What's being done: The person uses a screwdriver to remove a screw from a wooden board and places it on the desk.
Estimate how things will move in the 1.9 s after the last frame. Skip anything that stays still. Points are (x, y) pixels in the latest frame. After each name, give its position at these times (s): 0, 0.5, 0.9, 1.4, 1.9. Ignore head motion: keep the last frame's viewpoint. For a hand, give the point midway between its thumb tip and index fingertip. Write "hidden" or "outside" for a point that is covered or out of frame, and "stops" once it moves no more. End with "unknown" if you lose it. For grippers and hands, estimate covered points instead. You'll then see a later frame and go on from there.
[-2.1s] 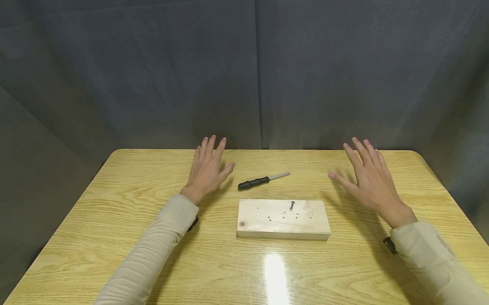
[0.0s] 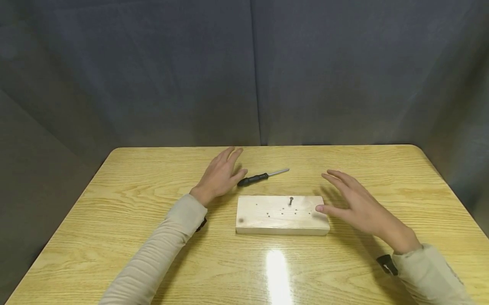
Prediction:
left hand: (245, 158) (249, 162) (251, 164) (253, 167) (255, 170)
right hand: (316, 187) (312, 194) (310, 198) (310, 203) (309, 207)

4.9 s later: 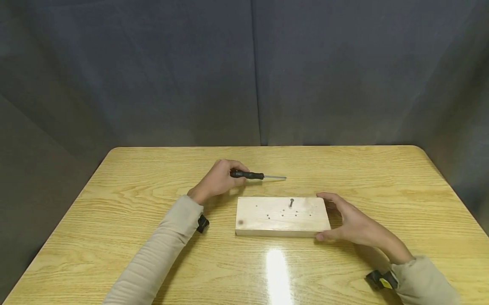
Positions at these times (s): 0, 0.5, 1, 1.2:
black-handled screwdriver: (257, 176) (257, 170) (256, 166) (256, 166)
left hand: (248, 176) (249, 171) (249, 166) (250, 165)

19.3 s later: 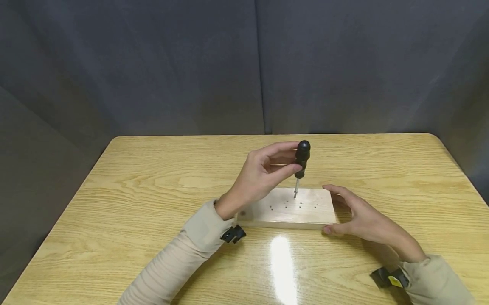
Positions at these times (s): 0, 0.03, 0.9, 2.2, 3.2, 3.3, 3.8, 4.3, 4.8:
black-handled screwdriver: (300, 165) (300, 165) (302, 166) (301, 167) (290, 159) (287, 158) (275, 156) (268, 156) (261, 155)
left hand: (299, 158) (299, 158) (300, 160) (302, 162) (287, 157) (284, 156) (271, 155) (261, 157) (253, 157)

